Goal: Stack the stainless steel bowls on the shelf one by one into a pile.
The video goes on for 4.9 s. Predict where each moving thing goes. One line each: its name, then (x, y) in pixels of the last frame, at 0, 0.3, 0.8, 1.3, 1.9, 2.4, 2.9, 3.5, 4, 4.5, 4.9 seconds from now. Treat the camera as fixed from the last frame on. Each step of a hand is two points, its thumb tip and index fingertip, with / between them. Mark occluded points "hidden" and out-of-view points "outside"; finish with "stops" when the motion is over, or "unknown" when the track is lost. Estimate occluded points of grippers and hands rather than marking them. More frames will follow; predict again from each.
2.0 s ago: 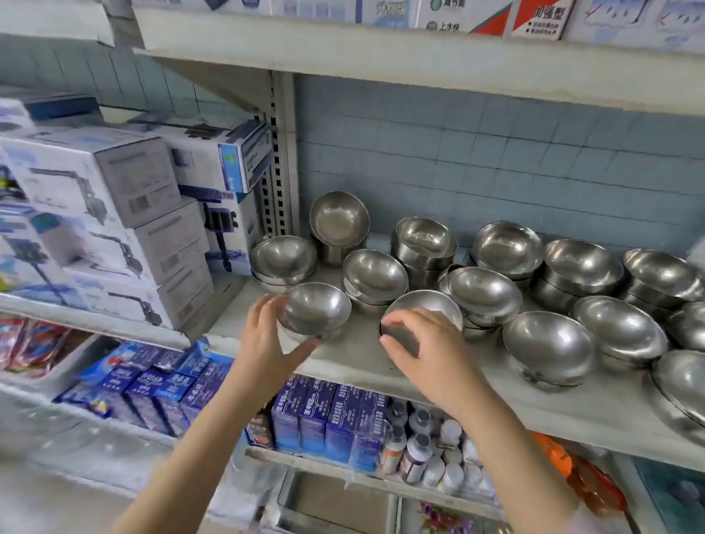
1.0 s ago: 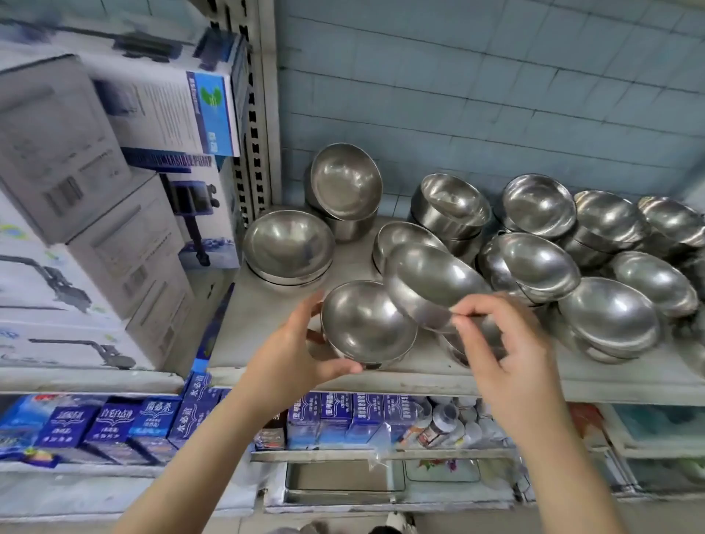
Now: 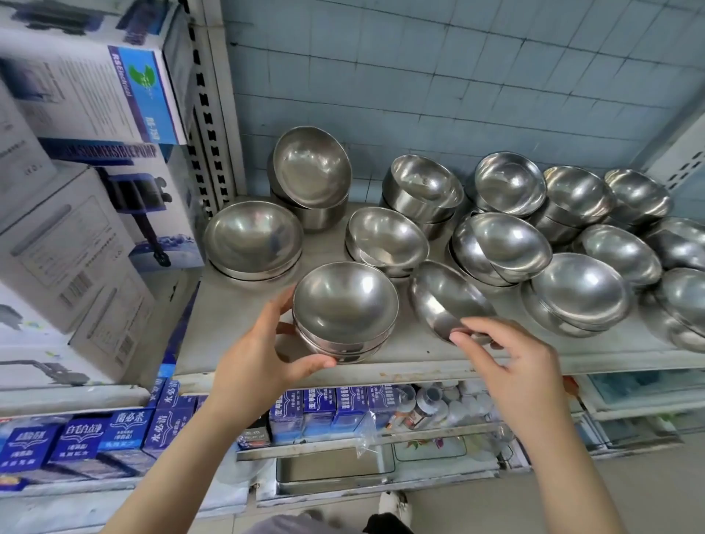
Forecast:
pair of nested steel bowls: (345, 346) (334, 347) (332, 344) (332, 344) (329, 345) (336, 343) (332, 343) (350, 333) (359, 325) stops
steel bowl: (345, 303) (345, 303) (345, 303) (345, 303) (345, 303) (345, 303) (345, 303) (353, 319) (360, 310) stops
steel bowl: (452, 302) (351, 277) (333, 316) (333, 316) (333, 316) (333, 316) (333, 316) (356, 305) (362, 297) stops
steel bowl: (387, 238) (387, 238) (387, 238) (397, 236) (331, 272) (331, 283) (331, 283) (357, 294) (364, 286) stops
steel bowl: (386, 271) (386, 271) (386, 271) (386, 271) (386, 271) (402, 258) (347, 228) (362, 250) (369, 244) stops
left hand: (337, 370)/(300, 287) (337, 370)/(299, 284) (329, 366)/(287, 288) (325, 366)/(285, 286) (327, 361)/(286, 288) (329, 362)/(284, 287) (330, 363)/(283, 286) (352, 350)/(307, 281) (361, 342)/(303, 260) (361, 340)/(295, 255) (354, 343)/(285, 253)
right hand: (455, 341)/(456, 324) (366, 329)/(360, 318) (405, 268)/(400, 242) (417, 252)/(416, 248) (369, 313)/(362, 294) (408, 293)/(409, 287) (382, 273)/(380, 264) (378, 322)/(393, 244) (384, 293)/(401, 227) (389, 286)/(396, 233) (389, 297)/(411, 231)

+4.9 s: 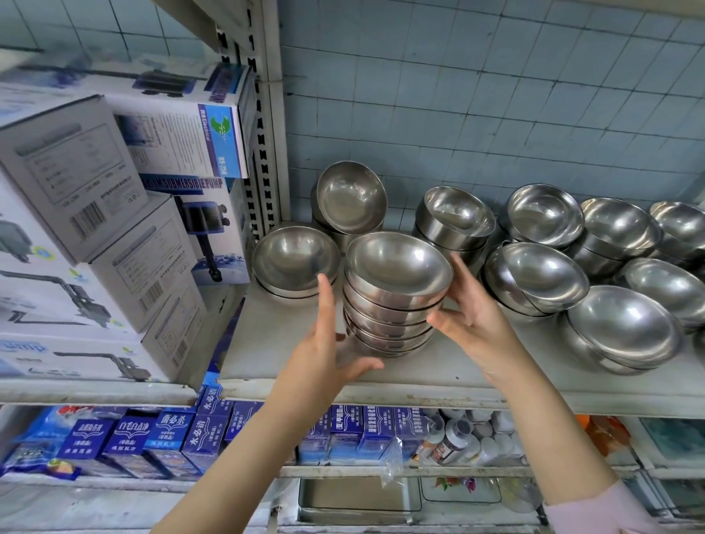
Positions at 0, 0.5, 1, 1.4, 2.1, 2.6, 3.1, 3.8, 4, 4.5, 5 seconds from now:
pair of nested steel bowls: (388, 344) (390, 346) (360, 322) (334, 309) (322, 309) stops
steel bowl: (390, 329) (393, 331) (361, 311) (331, 296) (321, 295) stops
steel bowl: (392, 317) (396, 318) (363, 300) (329, 284) (320, 283) stops
steel bowl: (394, 306) (397, 306) (362, 289) (327, 274) (318, 270) stops
steel bowl: (399, 268) (402, 267) (363, 254) (323, 238) (315, 238) stops
pair of nested steel bowls: (296, 262) (298, 262) (253, 304) (248, 345) (454, 324) (437, 296) (431, 300) (428, 322) stops
steel bowl: (544, 275) (544, 275) (544, 275) (544, 275) (544, 275) (544, 275) (552, 251) (437, 284) (433, 314) stops
steel bowl: (503, 284) (503, 284) (503, 284) (503, 284) (503, 284) (503, 284) (503, 284) (503, 284) (503, 284) (522, 285) (446, 273)
left hand: (383, 361)/(324, 273) (320, 300)/(257, 253) (274, 365)/(224, 294) (265, 423)/(208, 324) (461, 379)/(396, 289) (454, 342)/(394, 281) (436, 348)/(398, 282) (446, 348)/(401, 273) (444, 347)/(403, 275) stops
right hand: (418, 319)/(442, 257) (400, 365)/(415, 304) (372, 346)/(382, 289) (349, 336)/(351, 268) (484, 361)/(466, 285) (519, 315)/(521, 287) (545, 293)/(546, 281) (455, 328)/(448, 314) (483, 308)/(483, 271) (536, 304)/(536, 292) (471, 310)/(465, 301)

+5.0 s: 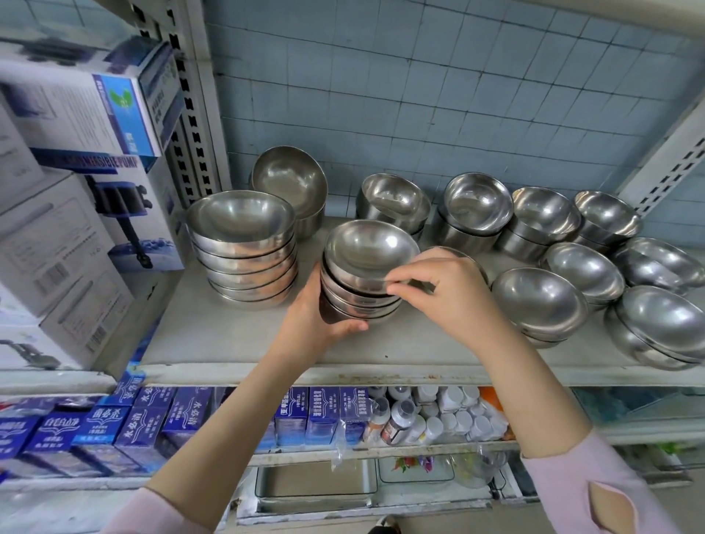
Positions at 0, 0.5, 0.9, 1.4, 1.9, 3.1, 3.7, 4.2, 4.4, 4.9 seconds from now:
steel bowl: (371, 254) (368, 277) stops
steel bowl: (460, 263) (460, 263) (449, 275) (413, 209) (369, 242) stops
pair of nested steel bowls: (539, 305) (539, 305) (539, 305) (539, 305) (539, 305) (511, 302) (465, 282) (463, 282) (462, 281) (456, 292)
steel bowl: (584, 271) (584, 271) (584, 271) (584, 271) (584, 271) (584, 271) (584, 271) (580, 268) (578, 272) (509, 248)
left hand: (371, 327)/(338, 262) (369, 327)/(335, 262) (370, 327)/(336, 263) (370, 327)/(337, 263) (368, 327)/(336, 266) (530, 343)/(478, 287) (490, 320)/(458, 279) (510, 314)/(449, 270) (499, 312)/(452, 269) (489, 318)/(456, 275)
right hand: (391, 289)/(386, 280) (430, 288)/(435, 251) (442, 310)/(438, 297) (431, 241)/(428, 232) (388, 274)/(383, 271) (554, 332)/(570, 275) (573, 285)/(566, 264) (570, 299)/(568, 296) (575, 301)/(573, 295) (539, 282)/(534, 276)

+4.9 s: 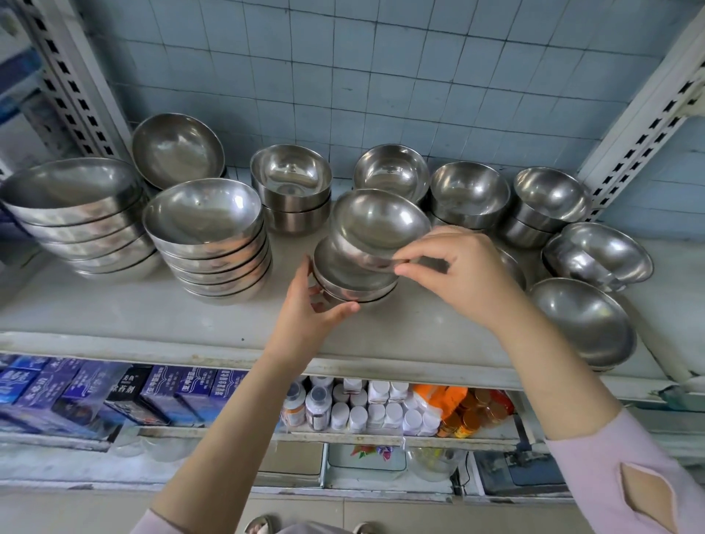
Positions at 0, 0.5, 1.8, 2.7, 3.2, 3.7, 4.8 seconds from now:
pair of nested steel bowls: (352, 275) (345, 290) (350, 292) (360, 291) stops
steel bowl: (380, 227) (359, 249) (360, 278) stops
steel bowl: (509, 270) (509, 270) (354, 224) (366, 247) stops
steel bowl: (584, 320) (584, 320) (584, 320) (574, 314) (494, 279) (492, 275) (365, 225)
steel bowl: (547, 356) (547, 356) hidden (544, 350) (464, 311) (487, 301) (487, 301)
right hand: (397, 266)/(392, 259) (375, 284)/(368, 276) (371, 260)/(367, 255) (523, 333)/(528, 305) (469, 326)/(468, 310) (498, 297)/(496, 287) (380, 256)/(375, 251)

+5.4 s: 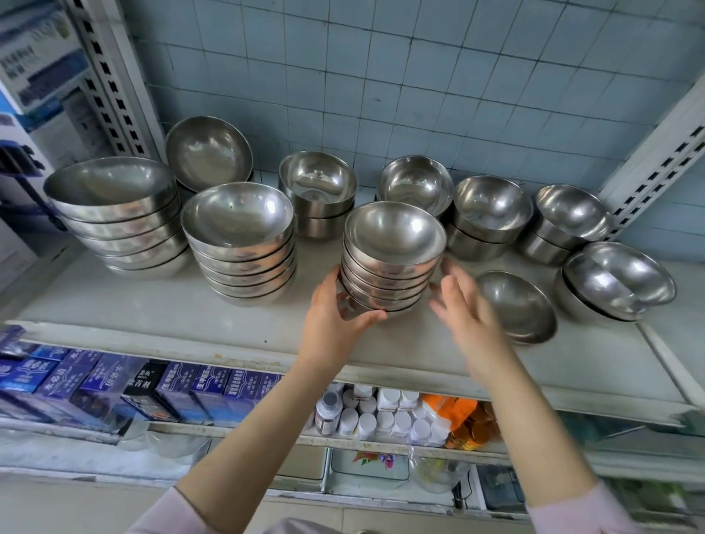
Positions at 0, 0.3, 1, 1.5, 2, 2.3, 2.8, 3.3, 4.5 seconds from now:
pair of nested steel bowls: (382, 302) (358, 298) (351, 299) stops
steel bowl: (386, 290) (360, 286) (353, 287) stops
steel bowl: (389, 276) (361, 273) (355, 273) stops
steel bowl: (394, 237) (368, 233) stops
steel bowl: (515, 307) (515, 307) (515, 307) (538, 300) (530, 299) (521, 299) (498, 323) (511, 325) (517, 331)
steel bowl: (621, 277) (621, 277) (621, 277) (628, 273) (631, 279) (580, 260) (509, 291) (508, 289) (499, 318)
steel bowl: (586, 288) (586, 288) (586, 288) (586, 288) (586, 288) (586, 288) (586, 288) (586, 288) (534, 282)
left hand: (387, 314)/(351, 269) (365, 312)/(328, 270) (490, 367)/(455, 296) (525, 343)/(498, 282) (524, 346)/(483, 281) (523, 344)/(474, 285) (516, 342)/(479, 288) (523, 340)/(488, 288) (518, 342)/(479, 292)
right hand: (435, 281)/(439, 253) (421, 274)/(402, 265) (601, 318)/(605, 296) (626, 306)/(622, 297) (653, 299)/(657, 289) (598, 306)/(601, 298) (530, 335)/(530, 323) (540, 333)/(534, 308) (549, 323)/(542, 311)

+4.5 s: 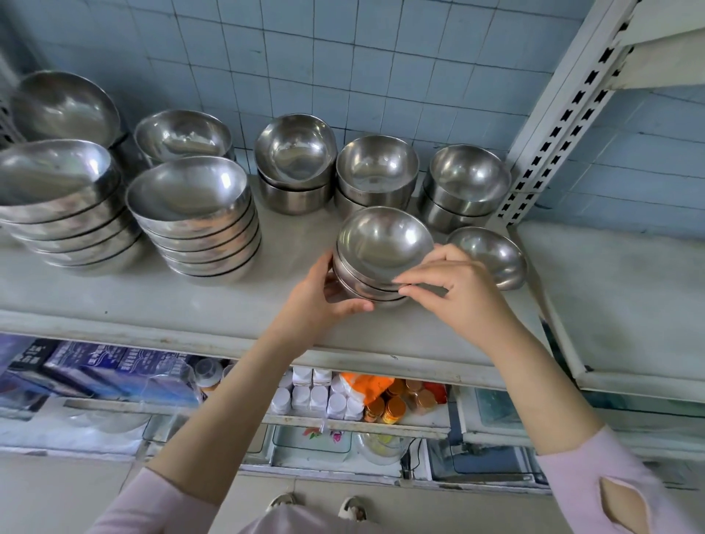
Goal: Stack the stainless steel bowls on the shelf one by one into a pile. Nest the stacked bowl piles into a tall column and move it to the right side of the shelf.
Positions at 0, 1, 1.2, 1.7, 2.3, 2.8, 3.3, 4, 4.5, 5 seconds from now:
steel bowl: (369, 298) (371, 297) (374, 299) (371, 297) (369, 297) (367, 295) (346, 276) (325, 300) stops
steel bowl: (371, 286) (371, 286) (371, 286) (371, 286) (371, 286) (373, 285) (347, 266) (325, 290) stops
steel bowl: (384, 246) (388, 244) (385, 255) (385, 255) (385, 255) (362, 272) (358, 250) (331, 278) (325, 277) (325, 277)
steel bowl: (489, 257) (489, 257) (489, 257) (488, 263) (386, 232) (386, 232) (348, 214) (320, 234) stops
left hand: (375, 310)/(352, 259) (380, 303)/(339, 236) (380, 304)/(339, 238) (371, 308)/(341, 240) (375, 307)/(339, 237) (377, 303)/(334, 235) (358, 284)/(320, 240) (316, 314)/(280, 267) (435, 314)/(413, 274) (406, 207)/(322, 205)
right hand: (406, 289)/(397, 277) (402, 289)/(393, 270) (417, 290)/(417, 238) (488, 296)/(482, 285) (404, 274)/(399, 273) (427, 266)/(427, 238) (415, 197)/(407, 180) (359, 274)/(363, 232) (471, 214)/(522, 189) (464, 234)/(484, 197)

